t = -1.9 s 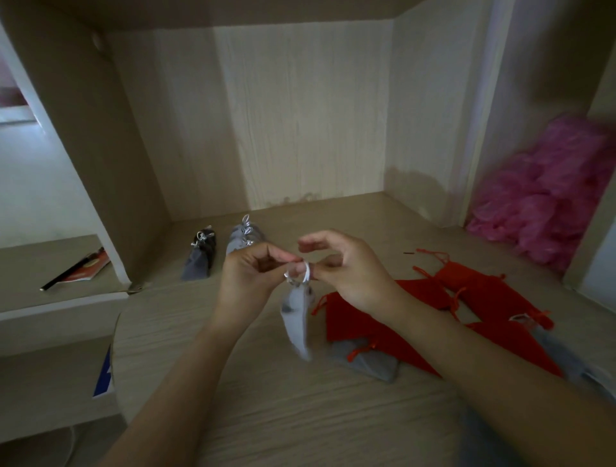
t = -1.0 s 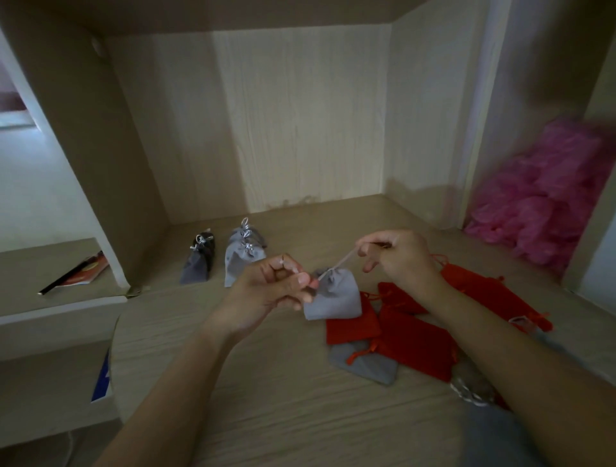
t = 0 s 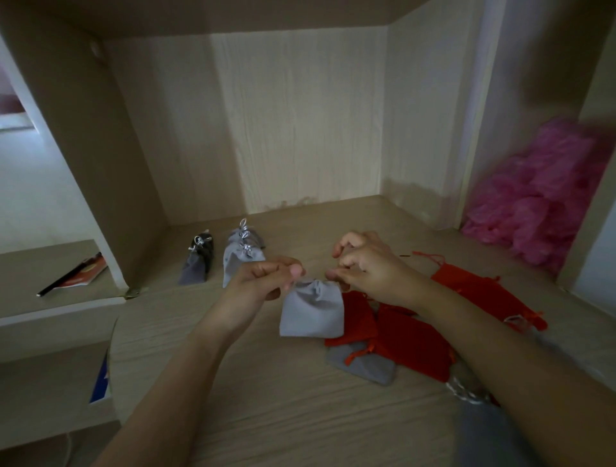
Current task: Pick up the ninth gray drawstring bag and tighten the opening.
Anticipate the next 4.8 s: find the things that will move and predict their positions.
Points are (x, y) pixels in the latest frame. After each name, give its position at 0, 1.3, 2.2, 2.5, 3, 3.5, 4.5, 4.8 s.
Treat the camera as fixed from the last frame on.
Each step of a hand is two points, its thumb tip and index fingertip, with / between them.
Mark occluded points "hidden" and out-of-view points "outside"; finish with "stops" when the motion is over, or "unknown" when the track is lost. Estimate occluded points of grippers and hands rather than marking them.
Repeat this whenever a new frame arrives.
gray drawstring bag: (313, 310) (311, 300) (305, 288) (303, 287) (316, 301) (304, 293) (302, 314) (295, 296)
left hand: (303, 271)/(293, 292) (297, 272)/(309, 257) (297, 259)/(305, 260) (288, 250)/(297, 266) (301, 262)/(307, 271) (295, 257)/(305, 274) (298, 274)/(306, 266) (288, 255)/(288, 256)
right hand: (323, 273)/(340, 287) (301, 268)/(296, 261) (296, 257)/(297, 250) (295, 255)/(285, 241) (303, 272)/(310, 266) (296, 274)/(297, 264) (305, 270)/(302, 279) (303, 244)/(303, 267)

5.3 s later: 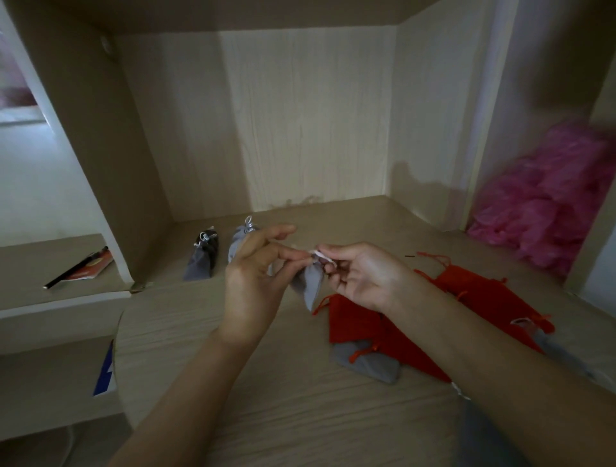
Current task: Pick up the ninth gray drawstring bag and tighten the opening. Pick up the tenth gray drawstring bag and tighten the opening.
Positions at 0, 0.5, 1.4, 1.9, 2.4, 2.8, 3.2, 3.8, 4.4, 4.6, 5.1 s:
gray drawstring bag: (309, 282) (313, 254) (329, 269) (326, 290) (251, 275) (253, 277) (249, 288) stops
gray drawstring bag: (486, 440) (486, 440) (486, 440) (486, 440) (486, 440) (486, 440) (486, 440) outside (413, 286) (357, 248) (351, 262)
left hand: (302, 253)/(302, 252) (302, 258)/(298, 255) (326, 283)/(325, 292) (314, 282)/(314, 274) (235, 267)/(239, 268) (236, 270)/(228, 268) (379, 358)/(380, 331) (420, 444)/(414, 377) (403, 276)/(389, 295) (347, 261)/(351, 267) (344, 278)/(345, 254)
right hand: (317, 255)/(316, 253) (326, 238)/(323, 237) (334, 245)/(328, 253) (326, 244)/(328, 248) (339, 283)/(350, 273) (337, 283)/(346, 286) (366, 288)/(360, 286) (491, 462)/(471, 439) (395, 275)/(387, 235) (385, 229)/(387, 236) (370, 220)/(368, 231)

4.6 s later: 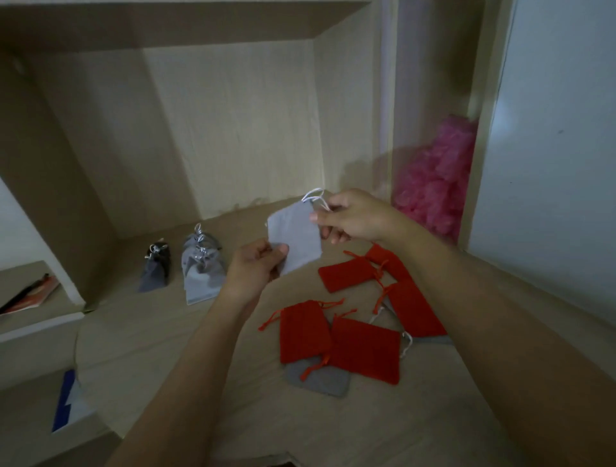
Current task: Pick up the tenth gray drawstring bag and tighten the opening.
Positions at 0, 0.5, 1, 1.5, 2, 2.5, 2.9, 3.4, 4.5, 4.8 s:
gray drawstring bag: (295, 237) (293, 250) (294, 272) (289, 276) (279, 263) (273, 300) (276, 299) (285, 297) (282, 297) (278, 302)
left hand: (285, 249)/(290, 254) (285, 264)/(284, 243) (258, 248)/(266, 243) (241, 247)/(247, 269) (206, 240)/(217, 255) (237, 233)/(244, 246) (260, 250)/(265, 253) (274, 250)/(284, 245) (271, 254)/(276, 262) (270, 255)/(272, 242)
right hand: (311, 217)/(313, 224) (299, 212)/(299, 222) (302, 230)/(295, 227) (314, 218)/(328, 240) (330, 210)/(343, 225) (285, 239)/(279, 227) (274, 240)/(270, 233) (278, 239)/(304, 232) (283, 256)/(277, 262) (283, 258)/(271, 257)

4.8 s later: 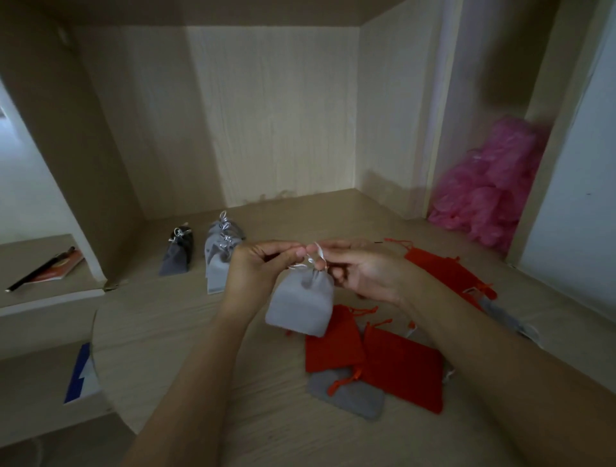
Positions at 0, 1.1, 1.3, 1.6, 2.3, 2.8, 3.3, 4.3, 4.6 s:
gray drawstring bag: (301, 301) (338, 251) (337, 251) (345, 284) (332, 283) (320, 292) (332, 285) (331, 270) (328, 271)
small red drawstring bag: (334, 342) (334, 342) (334, 342) (334, 342) (334, 342) (327, 350) (342, 357) stops
left hand: (302, 250)/(307, 236) (294, 239)/(296, 257) (296, 238)/(301, 254) (313, 267)/(321, 275) (308, 259)/(313, 275) (308, 253)/(323, 257) (310, 248)/(315, 263) (306, 239)/(313, 253) (300, 240)/(311, 251)
right hand: (317, 255)/(303, 253) (371, 229)/(368, 231) (374, 227)/(365, 227) (360, 244)/(355, 244) (335, 257)/(317, 257) (320, 285)/(327, 278) (318, 257)/(307, 259) (308, 236)/(292, 236) (301, 241)/(300, 228)

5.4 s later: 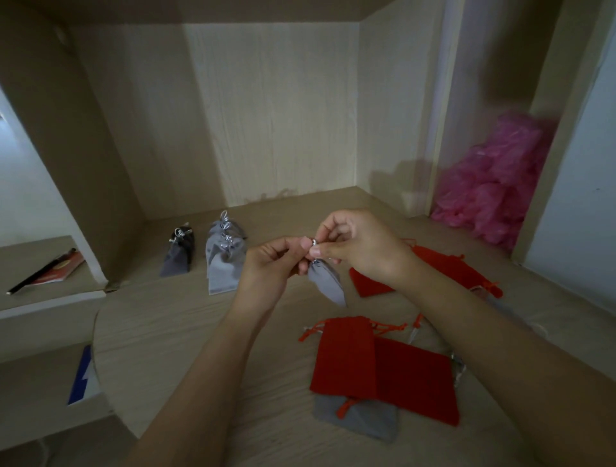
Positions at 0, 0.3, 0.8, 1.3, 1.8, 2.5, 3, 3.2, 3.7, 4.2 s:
gray drawstring bag: (327, 282) (321, 282) (323, 292) (326, 287) (320, 277) (326, 246) (310, 240) (312, 239) (326, 246) (314, 233)
left hand: (309, 240)/(317, 251) (309, 238)/(321, 243) (311, 242)/(317, 251) (311, 255)/(314, 243) (304, 245)/(299, 251) (315, 239)/(307, 239) (303, 241)/(297, 238) (310, 248)/(301, 238) (316, 258)/(317, 254) (333, 265)/(332, 275)
right hand: (308, 254)/(317, 243) (306, 256)/(308, 258) (310, 259)/(309, 258) (314, 247)/(313, 253) (314, 239)/(314, 250) (334, 220)/(331, 230) (323, 240)/(319, 230) (327, 238)/(321, 235) (331, 227)/(330, 231) (341, 223)/(336, 232)

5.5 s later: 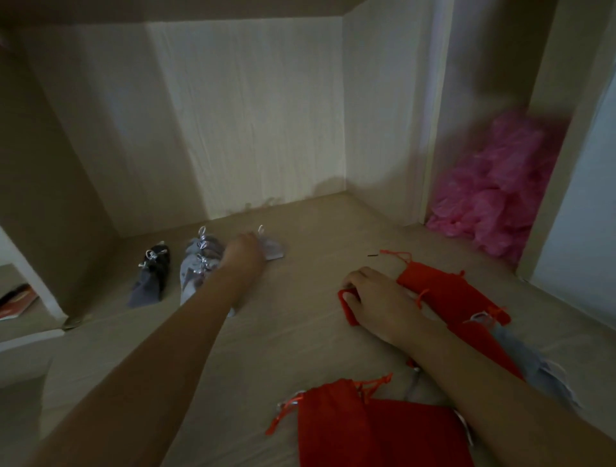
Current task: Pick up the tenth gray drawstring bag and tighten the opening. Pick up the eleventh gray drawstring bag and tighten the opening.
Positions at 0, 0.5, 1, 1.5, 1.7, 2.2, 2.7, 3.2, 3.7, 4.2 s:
gray drawstring bag: (269, 249) (251, 240) stops
gray drawstring bag: outside outside outside outside outside (342, 452) (289, 410) (246, 335) (288, 307) (272, 315)
small red drawstring bag: (335, 430) (335, 430) (335, 430) (334, 433) (337, 418) (319, 371) (329, 337) (317, 355) stops
larger red drawstring bag: (419, 438) (419, 438) (419, 438) (419, 438) (419, 438) (419, 438) (360, 412) (333, 419) stops
left hand: (257, 246)/(254, 241) (272, 243)/(264, 249) (310, 286)/(306, 281) (323, 426)/(307, 372) outside/(296, 436) (337, 434)/(308, 405) (294, 390)/(284, 387) (226, 291)/(227, 299) (273, 252)/(294, 264) (219, 261)/(243, 262)
right hand: (342, 288)/(342, 279) (343, 285)/(341, 273) (346, 293)/(344, 288) (334, 432)/(330, 372) (346, 412)/(323, 379) (329, 351)/(315, 339) (346, 325)/(338, 315) (306, 296)/(301, 281) (304, 267)/(298, 269) (327, 268)/(321, 263)

